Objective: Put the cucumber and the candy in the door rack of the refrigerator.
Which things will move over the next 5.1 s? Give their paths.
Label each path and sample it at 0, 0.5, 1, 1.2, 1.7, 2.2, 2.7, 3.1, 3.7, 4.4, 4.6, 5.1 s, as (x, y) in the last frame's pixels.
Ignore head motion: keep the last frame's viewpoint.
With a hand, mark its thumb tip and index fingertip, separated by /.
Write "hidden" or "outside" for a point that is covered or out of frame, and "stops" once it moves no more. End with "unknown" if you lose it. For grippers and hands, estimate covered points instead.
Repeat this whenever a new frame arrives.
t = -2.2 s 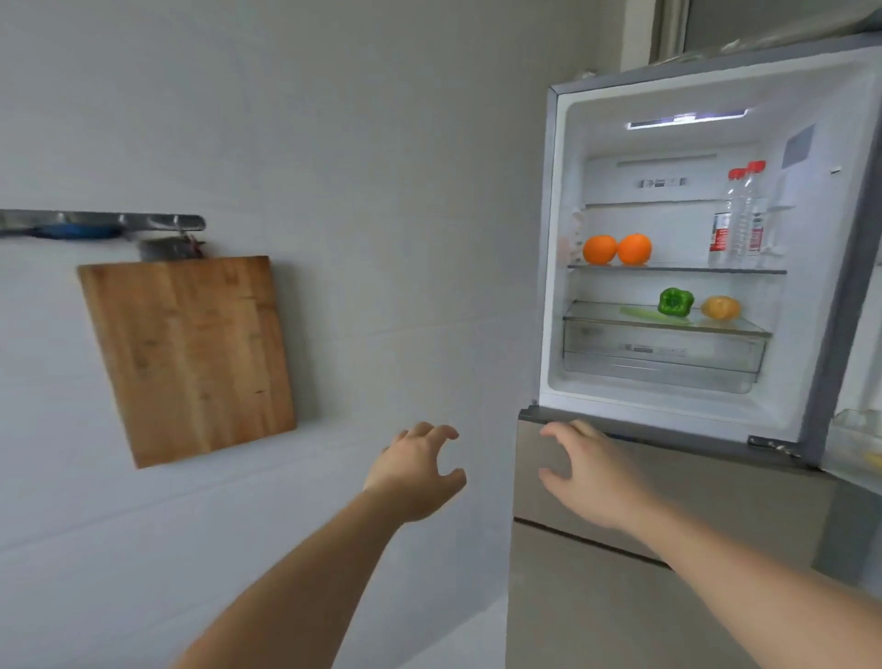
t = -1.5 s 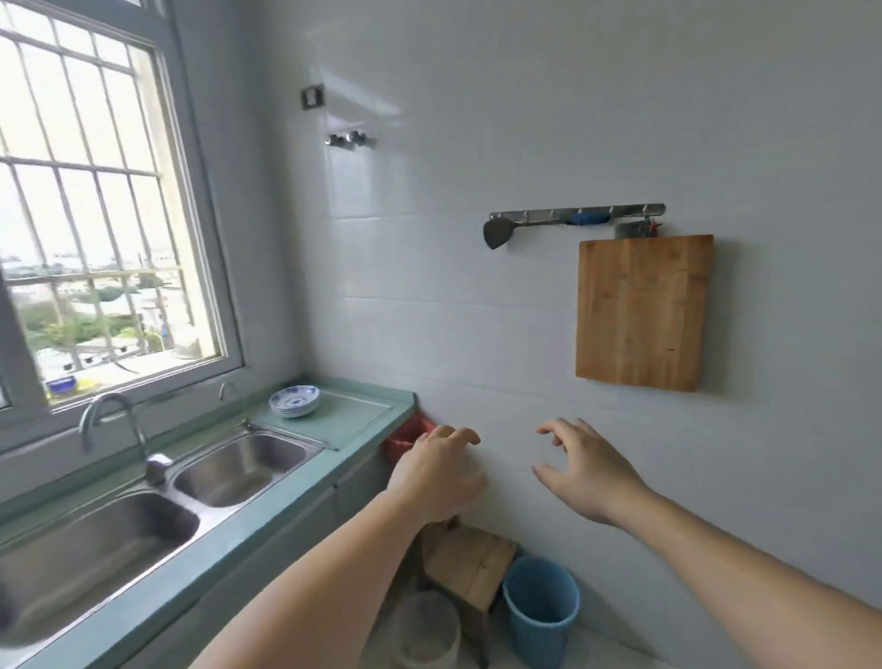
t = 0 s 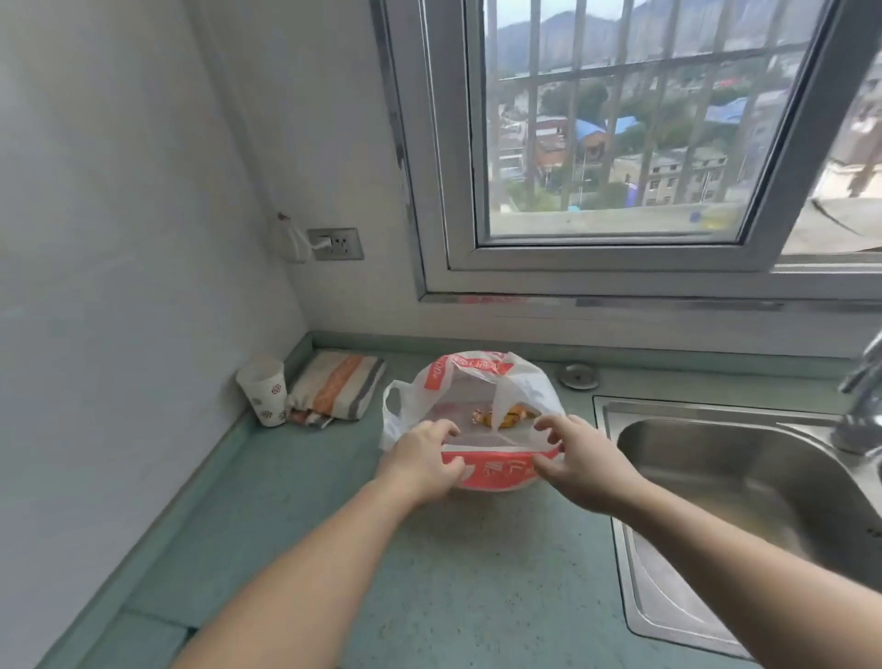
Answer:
orange-gold wrapped candy: hidden hidden (505, 418) (502, 434) (476, 415) (462, 378) (505, 398) (777, 513) hidden hidden hidden hidden
orange-gold wrapped candy: (507, 417) (507, 417) (515, 414) (508, 417) (511, 405) (505, 372) (620, 404) outside hidden hidden hidden hidden
white and red plastic bag: (480, 418) (477, 410) (495, 420) (496, 425) (487, 425) (472, 420) (472, 420) (472, 420) hidden hidden hidden hidden
left hand: (462, 455)/(459, 432) (458, 450)/(465, 432) (495, 421)/(505, 409) (500, 434)/(497, 430) (476, 417)/(473, 417) (471, 379)/(468, 379) (516, 396)/(517, 399) (814, 530)/(787, 526) unknown
right hand: (530, 452)/(530, 425) (488, 425)/(474, 414) (519, 412)/(506, 399) (512, 421)/(499, 407) (503, 388)/(502, 393) (490, 360)/(502, 378) (592, 393)/(601, 420) outside unknown

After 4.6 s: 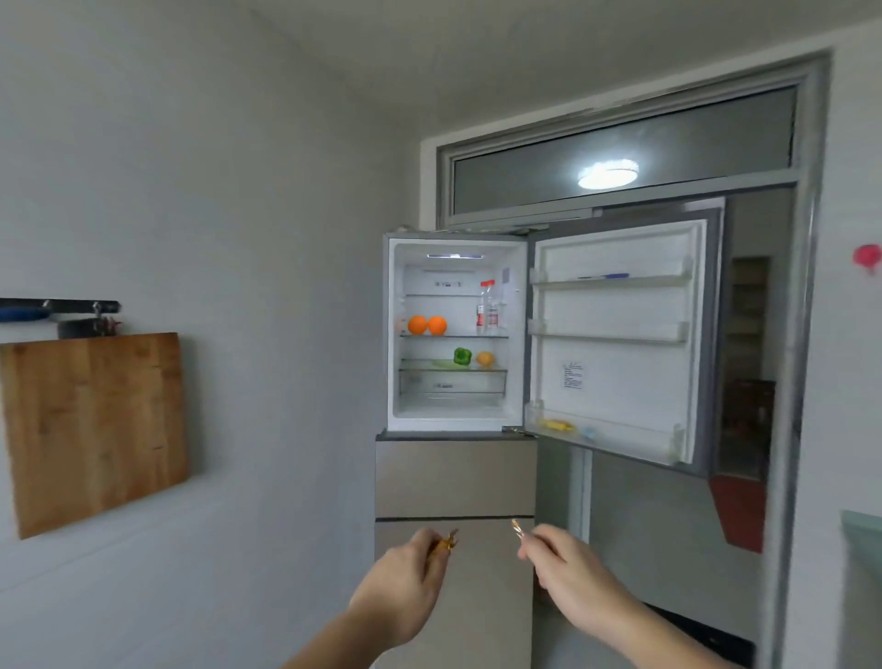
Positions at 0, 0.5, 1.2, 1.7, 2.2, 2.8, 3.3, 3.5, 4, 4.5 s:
orange-gold wrapped candy: (442, 546) (499, 522) (406, 454) (444, 428) (512, 401) (593, 404) (603, 420) (604, 428) stops
orange-gold wrapped candy: (522, 535) (584, 520) (463, 444) (493, 419) (537, 405) (620, 405) (620, 421) (619, 424) (622, 435) (622, 435)
left hand: (446, 544)/(443, 560) (509, 527)/(507, 524) (411, 457)/(410, 462) (448, 432)/(447, 434) (520, 404)/(523, 404) (598, 409)/(593, 414) (609, 427)/(604, 427) (608, 433)/(606, 433) (604, 434)/(612, 431) (605, 417)/(609, 418)
right hand: (524, 535)/(529, 565) (574, 522)/(581, 544) (466, 450)/(470, 464) (490, 421)/(492, 435) (538, 412)/(536, 417) (624, 411)/(626, 415) (625, 431)/(632, 434) (625, 436)/(631, 434) (627, 439)/(635, 439) (625, 415)/(625, 416)

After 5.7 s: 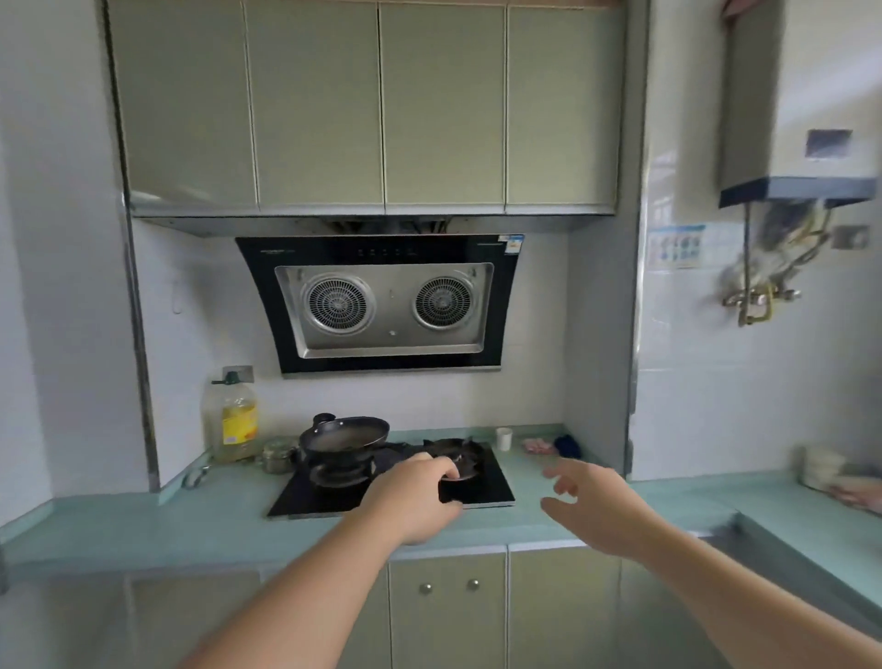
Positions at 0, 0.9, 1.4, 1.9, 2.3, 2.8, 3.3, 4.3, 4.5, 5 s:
left hand: (462, 499)/(463, 472) (740, 507)/(752, 480) (860, 554)/(856, 522) (877, 519)/(880, 501) outside outside outside outside outside outside
right hand: (540, 498)/(538, 471) (825, 513)/(824, 479) outside outside outside outside outside outside outside outside

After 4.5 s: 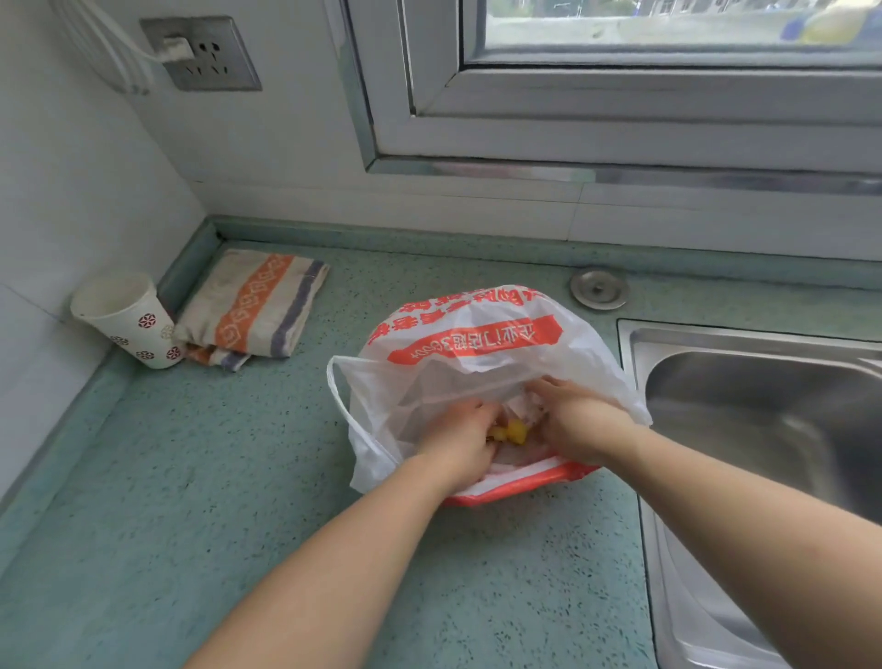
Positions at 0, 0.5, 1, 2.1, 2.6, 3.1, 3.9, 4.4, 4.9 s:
yellow wrapped candy: (510, 432) (491, 418) (448, 325) hidden hidden hidden hidden hidden hidden
white and red plastic bag: (485, 392) (485, 392) (483, 368) hidden hidden hidden hidden hidden hidden
left hand: (498, 436)/(505, 418) (480, 426)/(484, 406) (433, 342)/(441, 323) unknown
right hand: (540, 414)/(520, 384) (509, 423)/(513, 404) (522, 319)/(495, 311) unknown

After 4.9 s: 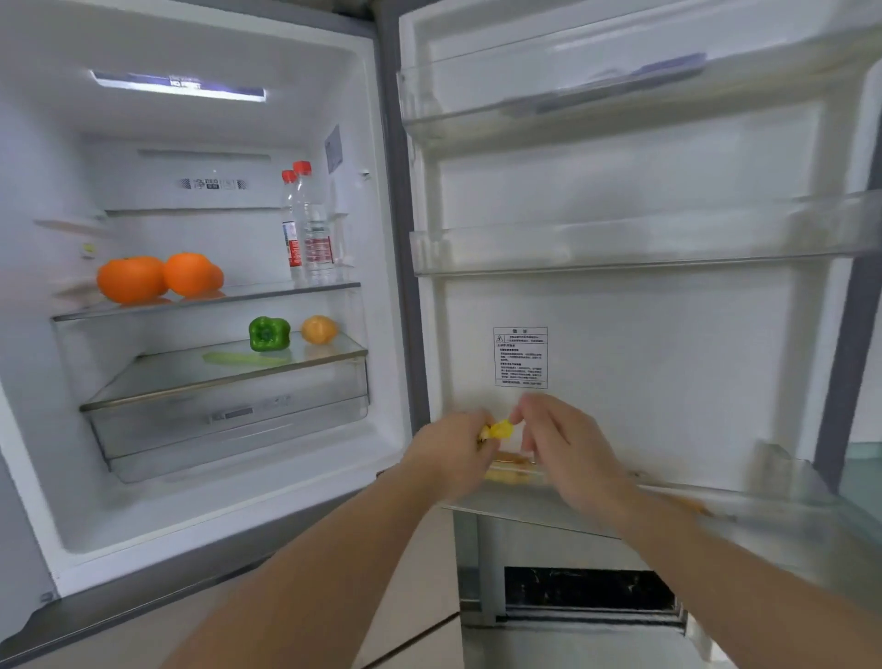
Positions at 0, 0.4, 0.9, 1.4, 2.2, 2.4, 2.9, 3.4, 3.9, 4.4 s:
yellow wrapped candy: (496, 432) (519, 449) (517, 444) (507, 431) (508, 512) stops
pale pink wrapped candy: hidden (539, 423) (537, 462) (531, 470) hidden hidden hidden hidden hidden hidden
upper refrigerator door: (634, 262) (634, 262) (634, 262) (634, 262) (634, 262) (634, 262) (634, 262) (609, 258) (590, 259) (646, 281)
left hand: (497, 436)/(490, 444) (526, 455)/(527, 453) (529, 457)/(525, 455) (522, 447)/(513, 431) (512, 444)/(511, 432) (513, 470)/(515, 440) (506, 520)/(513, 470) (712, 521)/(707, 475) (827, 518)/(774, 507) outside/(738, 654)
right hand: (524, 397)/(511, 429) (527, 416)/(545, 415) (541, 444)/(537, 442) (535, 449)/(529, 444) (551, 444)/(544, 433) (548, 458)/(539, 432) (619, 535)/(602, 486) (864, 487)/(851, 458) (880, 465)/(875, 419) outside

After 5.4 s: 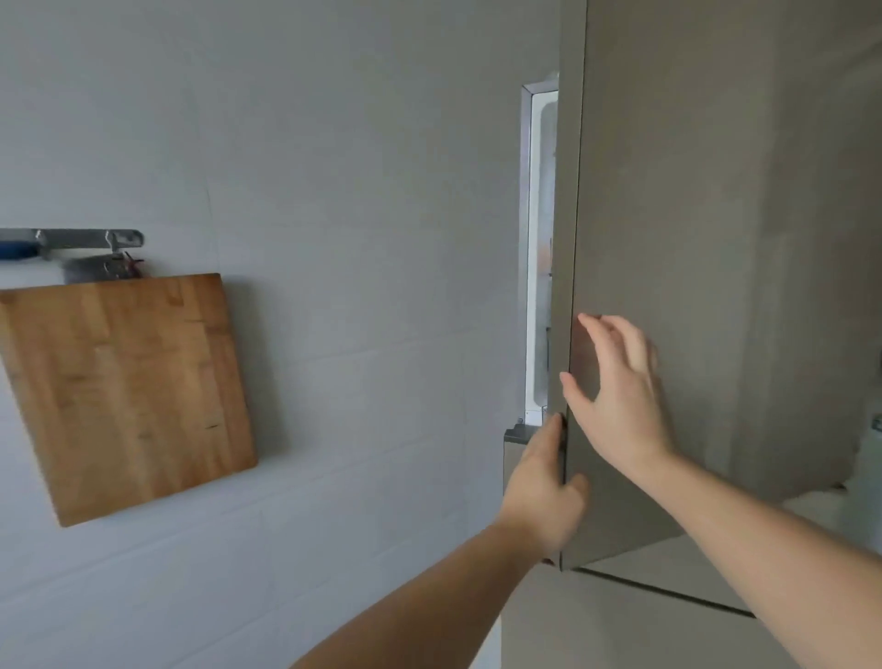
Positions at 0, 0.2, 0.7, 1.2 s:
upper refrigerator door: (717, 276) (659, 282) (638, 271) (641, 269)
left hand: (572, 472)/(575, 412) (536, 427)/(518, 382) (516, 384)/(503, 354) (509, 374)/(510, 345)
right hand: (569, 374)/(584, 319) (535, 366)/(534, 326) (554, 383)/(534, 346) (545, 368)/(535, 334)

